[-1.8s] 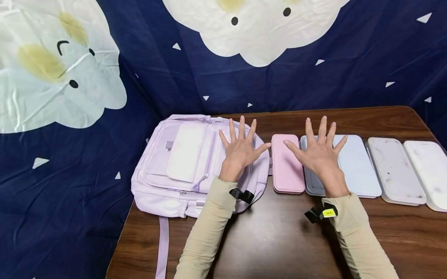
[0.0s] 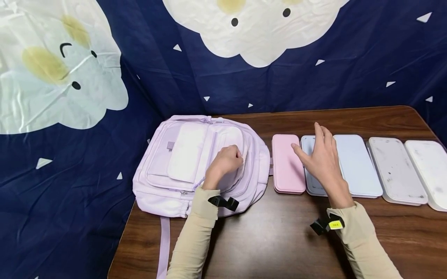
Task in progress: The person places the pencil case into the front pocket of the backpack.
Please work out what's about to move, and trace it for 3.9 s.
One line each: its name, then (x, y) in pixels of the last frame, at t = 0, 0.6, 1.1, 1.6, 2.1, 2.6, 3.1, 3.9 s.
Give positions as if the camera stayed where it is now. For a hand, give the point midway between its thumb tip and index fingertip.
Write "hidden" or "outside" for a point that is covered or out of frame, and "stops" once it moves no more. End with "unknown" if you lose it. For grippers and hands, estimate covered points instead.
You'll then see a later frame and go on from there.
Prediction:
pink pencil case: (288, 164) (288, 164) (288, 164) (288, 164) (288, 164) (287, 161) (285, 160) (291, 149)
left hand: (233, 161) (221, 148) (193, 134) (182, 128) (177, 126) stops
right hand: (301, 134) (301, 137) (299, 140) (290, 156) (285, 169) (276, 177) (281, 176) (296, 164)

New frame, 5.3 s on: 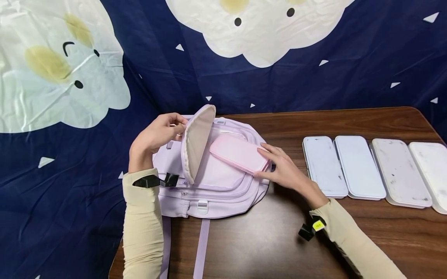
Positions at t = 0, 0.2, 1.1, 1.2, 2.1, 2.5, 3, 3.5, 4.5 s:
pink pencil case: (240, 153) (235, 151) (217, 146) stops
left hand: (179, 126) (179, 127) (177, 127) (177, 127) (177, 128) (177, 128) (178, 130) (174, 130) (170, 131)
right hand: (251, 162) (248, 157) (226, 150) (225, 150) (227, 145) (225, 145) (224, 143) (243, 141) (294, 145)

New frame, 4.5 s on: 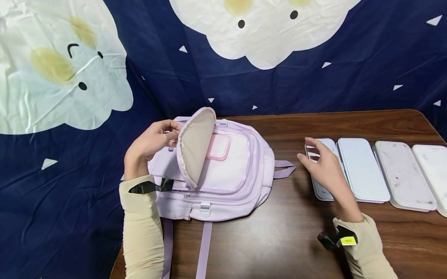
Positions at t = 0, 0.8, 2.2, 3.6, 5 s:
scuffed light blue pencil case: (330, 157) (330, 157) (326, 167) (323, 159) (295, 154)
right hand: (297, 147) (318, 163) (319, 186) (323, 175) (296, 169)

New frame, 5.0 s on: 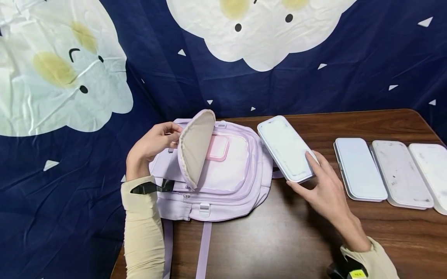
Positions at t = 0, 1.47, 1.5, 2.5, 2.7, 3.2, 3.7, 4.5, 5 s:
scuffed light blue pencil case: (287, 150) (230, 184) (229, 184) (216, 171) (213, 170) (212, 171) stops
right hand: (293, 168) (239, 195) (238, 194) (224, 174) (219, 173) (221, 171) (224, 171) (223, 164) (239, 156)

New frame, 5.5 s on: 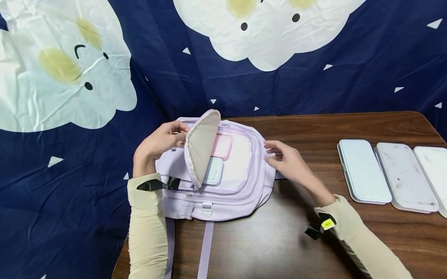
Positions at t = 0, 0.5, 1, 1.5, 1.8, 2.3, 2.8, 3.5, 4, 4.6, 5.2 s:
plain light blue pencil case: (365, 171) (365, 171) (365, 171) (365, 171) (365, 171) (365, 171) (365, 171) (365, 170) (364, 168) (364, 166) (366, 157)
right hand: (260, 151) (279, 148) (298, 149) (316, 152) (332, 155) (351, 164) (359, 173) (364, 184) (357, 185) (363, 182) (370, 174)

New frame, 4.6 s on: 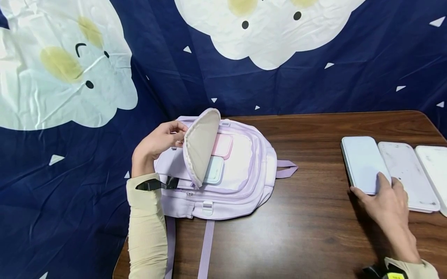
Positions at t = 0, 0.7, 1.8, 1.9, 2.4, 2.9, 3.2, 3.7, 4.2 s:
plain light blue pencil case: (365, 165) (367, 156) (344, 141) (341, 140) (322, 138) (293, 141) (276, 146) (255, 153) (249, 151)
right hand: (364, 182) (371, 173) (352, 160) (348, 159) (332, 156) (305, 156) (288, 158) (266, 163) (261, 160)

